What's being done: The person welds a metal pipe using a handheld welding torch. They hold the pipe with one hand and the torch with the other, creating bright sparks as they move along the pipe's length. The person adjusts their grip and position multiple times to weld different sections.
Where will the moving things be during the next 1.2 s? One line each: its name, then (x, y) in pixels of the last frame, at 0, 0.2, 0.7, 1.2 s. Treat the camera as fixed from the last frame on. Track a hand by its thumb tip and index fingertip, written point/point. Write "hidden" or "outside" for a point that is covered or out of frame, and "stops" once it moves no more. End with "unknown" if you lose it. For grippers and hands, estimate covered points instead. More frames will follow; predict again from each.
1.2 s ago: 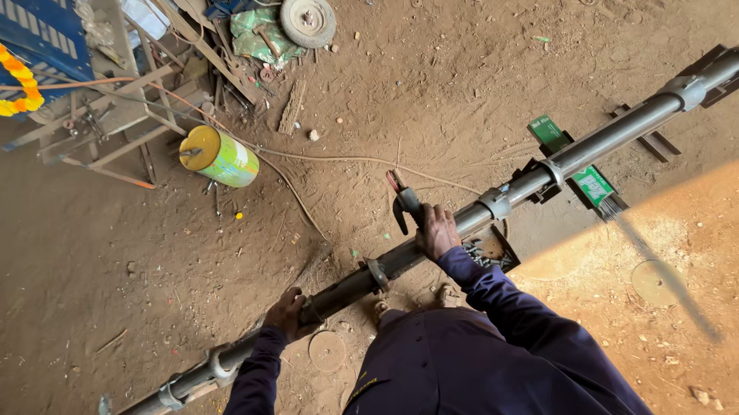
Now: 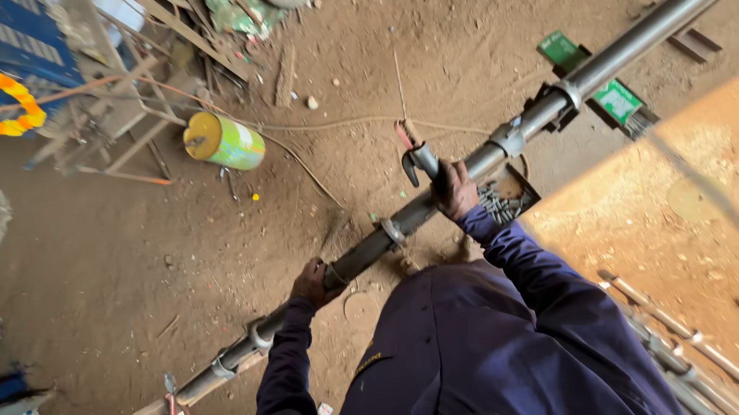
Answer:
welding torch (electrode holder): (425, 161) (462, 185) (621, 289) (616, 280)
left hand: (344, 287)/(327, 266) (346, 291)/(328, 269) (348, 296)/(327, 270) (326, 304)/(310, 274)
right hand: (434, 186)/(442, 159) (459, 208)/(478, 185) (607, 302)/(620, 285) (623, 286)/(605, 280)

